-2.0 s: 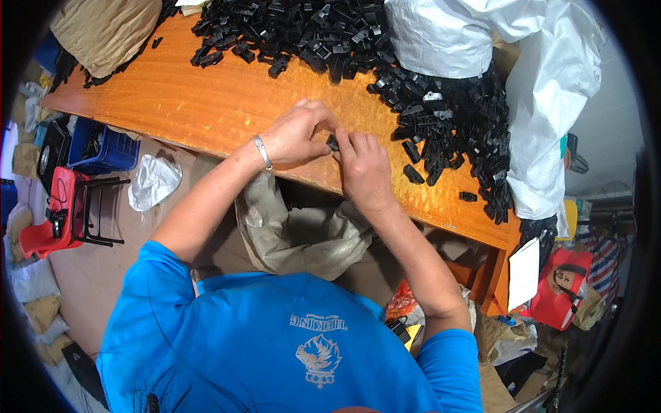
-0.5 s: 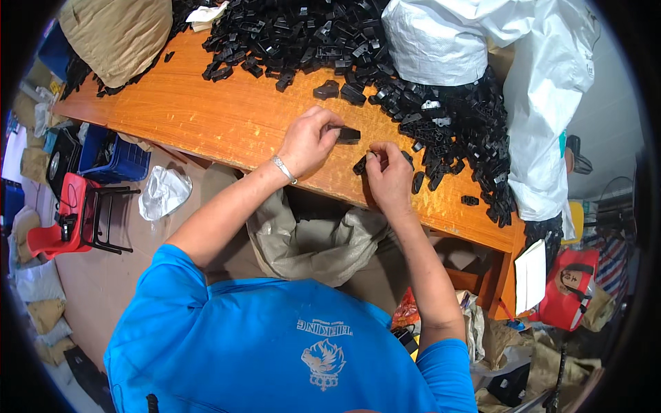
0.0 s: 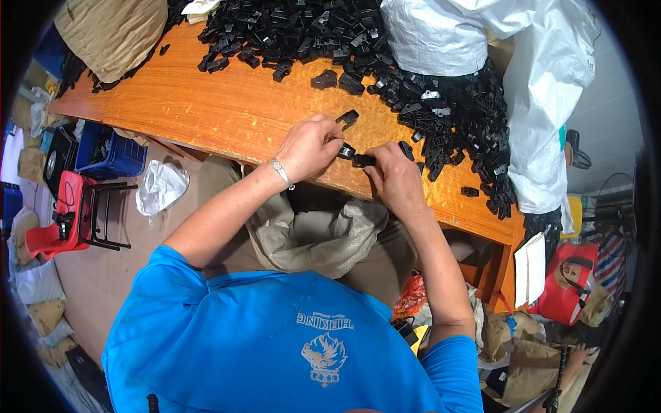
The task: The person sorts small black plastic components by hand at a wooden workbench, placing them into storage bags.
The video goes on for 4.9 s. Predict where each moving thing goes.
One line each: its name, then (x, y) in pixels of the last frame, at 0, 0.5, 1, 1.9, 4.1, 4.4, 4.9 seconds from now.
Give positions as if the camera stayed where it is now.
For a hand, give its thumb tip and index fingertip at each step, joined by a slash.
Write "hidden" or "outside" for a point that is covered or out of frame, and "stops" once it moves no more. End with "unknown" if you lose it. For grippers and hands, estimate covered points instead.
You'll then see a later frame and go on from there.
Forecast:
black plastic buckle shell: (346, 151) (337, 144) (332, 146) hidden hidden hidden hidden
black plastic insert: (364, 160) (349, 145) (339, 148) hidden hidden hidden hidden
black plastic buckle shell: (347, 119) (347, 119) (347, 119) (350, 136) hidden hidden hidden
black plastic insert: (406, 151) (406, 151) (406, 151) (371, 152) hidden hidden hidden
black plastic insert: hidden hidden hidden hidden (404, 159) (385, 164) (383, 159)
black plastic buckle shell: (324, 80) (324, 80) (324, 80) (324, 80) (326, 86) (339, 117) (355, 129)
left hand: (339, 142)/(336, 137) (329, 154)/(330, 138) (327, 145)/(325, 137) (339, 142)/(345, 126) (327, 91)/(327, 80) (335, 120)/(339, 112) (344, 137)/(356, 121)
right hand: (370, 170)/(369, 156) (348, 154)/(352, 138) (339, 154)/(338, 139) (377, 144)/(378, 141) (403, 164)/(409, 165) (386, 173)/(397, 164) (381, 167)/(391, 155)

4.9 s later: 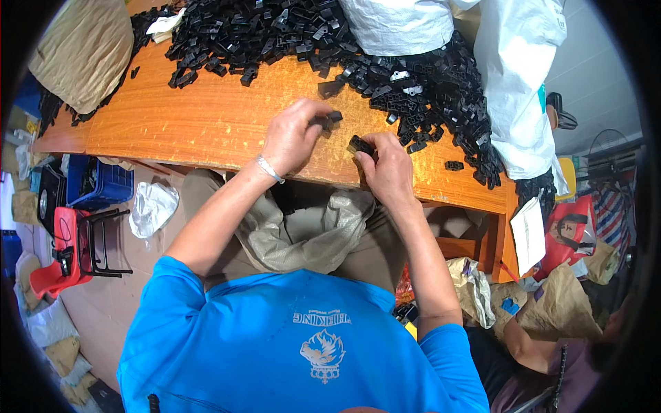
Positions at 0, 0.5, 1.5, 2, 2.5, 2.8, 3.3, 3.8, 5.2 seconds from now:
black plastic insert: (362, 146) (353, 124) (352, 113) (355, 120) (375, 128) (368, 131) (338, 141) (335, 140) hidden
black plastic buckle shell: (328, 120) (335, 138) (338, 129) (341, 135) (332, 133) (331, 140) (328, 139) (328, 139) hidden
black plastic buckle shell: (330, 88) (330, 88) (330, 88) (330, 88) (330, 88) (330, 88) (330, 88) (330, 88) (347, 123)
left hand: (319, 129)/(329, 113) (332, 144)/(339, 113) (342, 140)/(337, 124) (347, 143)/(340, 128) (341, 140)/(339, 121) (327, 145)/(326, 114) (329, 147)/(331, 104) (321, 146)/(331, 104) (331, 123)/(333, 114)
right hand: (360, 154)/(369, 140) (346, 127)/(351, 120) (348, 117)/(350, 116) (352, 124)/(356, 123) (386, 114)/(392, 117) (365, 138)/(373, 127) (334, 148)/(336, 131) (331, 147)/(334, 133) (373, 128)/(375, 124)

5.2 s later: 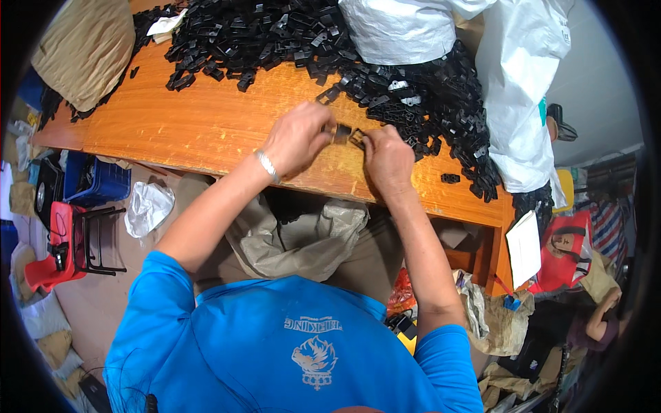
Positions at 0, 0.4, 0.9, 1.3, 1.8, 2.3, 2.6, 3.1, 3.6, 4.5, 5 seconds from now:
black plastic buckle shell: (339, 133) (340, 162) (342, 162) (337, 160) (339, 167) hidden hidden hidden hidden hidden hidden
black plastic buckle shell: (358, 138) (356, 138) (356, 138) (356, 138) (356, 138) (356, 138) (357, 144) (346, 156) (342, 153) (293, 216) hidden
black plastic insert: hidden (408, 158) (383, 158) (345, 160) (344, 167) hidden hidden hidden hidden hidden hidden
black plastic insert: hidden hidden (393, 144) (393, 144) (393, 144) (393, 144) (390, 148) (374, 158) (349, 154) hidden hidden
black plastic buckle shell: (328, 95) (328, 95) (328, 95) (328, 95) (328, 95) (328, 95) (328, 95) (328, 95) (328, 95) (328, 95) (338, 127)
left hand: (324, 132)/(326, 122) (327, 166)/(333, 143) (329, 168)/(329, 151) (330, 168)/(329, 152) (336, 159)/(330, 155) (332, 150)/(337, 133) (348, 150)/(352, 135) (333, 163)/(336, 145) (335, 162)/(335, 148) (326, 125)/(320, 110) (331, 132)/(334, 119)
right hand: (367, 137)/(370, 133) (413, 156)/(412, 148) (379, 168)/(383, 151) (346, 168)/(346, 151) (343, 175)/(343, 154) (338, 193)/(342, 176) (387, 154)/(397, 148) (380, 158)/(378, 146) (350, 162)/(351, 147) (308, 219)/(307, 198) (392, 140)/(391, 133)

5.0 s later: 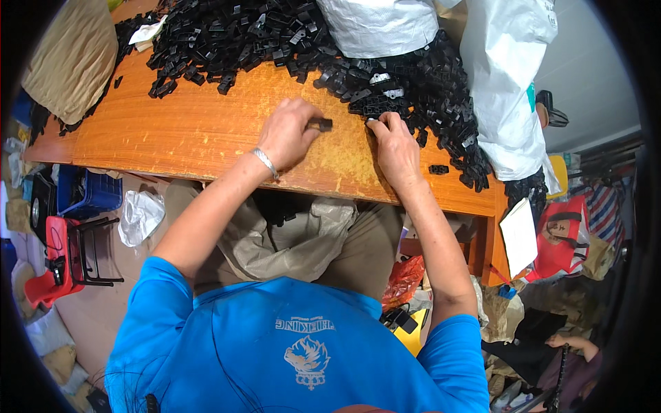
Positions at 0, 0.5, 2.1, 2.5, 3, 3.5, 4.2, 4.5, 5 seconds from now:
black plastic buckle shell: (320, 124) (332, 148) hidden hidden hidden hidden hidden hidden hidden
black plastic insert: (371, 124) (366, 149) hidden hidden hidden hidden hidden hidden hidden
black plastic buckle shell: hidden hidden hidden hidden (331, 107) (324, 114) (315, 136) (310, 147) (307, 147)
black plastic buckle shell: hidden hidden hidden hidden hidden (308, 83) (259, 92) stops
left hand: (314, 130)/(317, 117) (323, 155)/(329, 138) (302, 175)/(298, 169) (327, 94)/(334, 72) (325, 115)/(334, 89) (302, 99)/(314, 73) (310, 152)/(334, 132) (313, 165)/(331, 139) (320, 144)/(337, 125)
right hand: (376, 135)/(375, 127) (379, 157)/(377, 149) (327, 182)/(327, 169) (370, 122)/(372, 107) (370, 123)/(377, 112) (368, 123)/(376, 112) stops

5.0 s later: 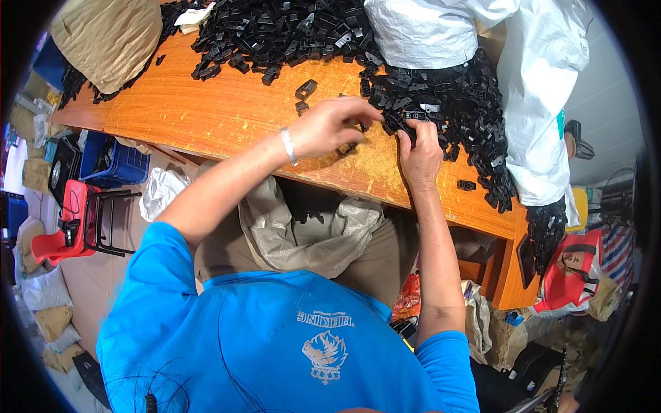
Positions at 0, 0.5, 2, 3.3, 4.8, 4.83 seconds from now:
black plastic insert: (409, 132) (375, 146) hidden hidden hidden hidden
black plastic buckle shell: (343, 112) (343, 112) (347, 110) (344, 149) stops
left hand: (358, 146)/(377, 130) (343, 158)/(339, 144) (341, 122)/(339, 106) (337, 134)/(344, 117) (336, 157)/(338, 140) (336, 157)/(338, 140)
right hand: (402, 133)/(411, 123) (371, 152)/(378, 139) (351, 120)/(356, 105) (343, 163)/(351, 151) (355, 157)/(355, 140) (355, 157)/(355, 140)

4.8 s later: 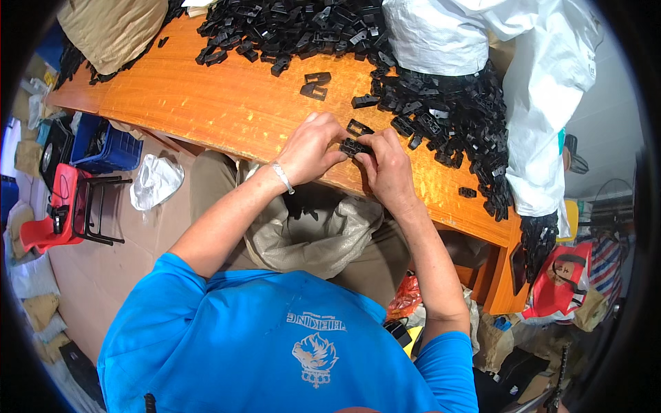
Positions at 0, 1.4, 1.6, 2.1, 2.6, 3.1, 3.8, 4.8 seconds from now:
black plastic buckle shell: (352, 148) (343, 177) stops
black plastic buckle shell: (359, 128) (361, 134) (362, 137) (358, 136) (359, 142) (356, 160) stops
black plastic insert: hidden (405, 139) (400, 152) (367, 138) hidden hidden hidden hidden
black plastic buckle shell: (365, 101) (365, 101) (365, 101) (365, 101) (365, 101) (365, 105) (361, 123) hidden
black plastic insert: hidden (387, 123) (387, 123) (387, 123) (387, 123) (381, 121) (370, 125) hidden
left hand: (340, 155)/(343, 138) (353, 141)/(357, 125) (351, 145)/(356, 127) (351, 147)/(352, 130) (355, 136)/(349, 133) (358, 105)/(360, 98) (355, 132)/(356, 117) (314, 101)/(321, 89)
right hand: (360, 156)/(361, 139) (404, 148)/(406, 135) (400, 158)/(404, 145) (363, 144)/(368, 132) (363, 152)/(364, 138) (381, 132)/(388, 117) (368, 131)/(370, 118) (392, 97)/(386, 84)

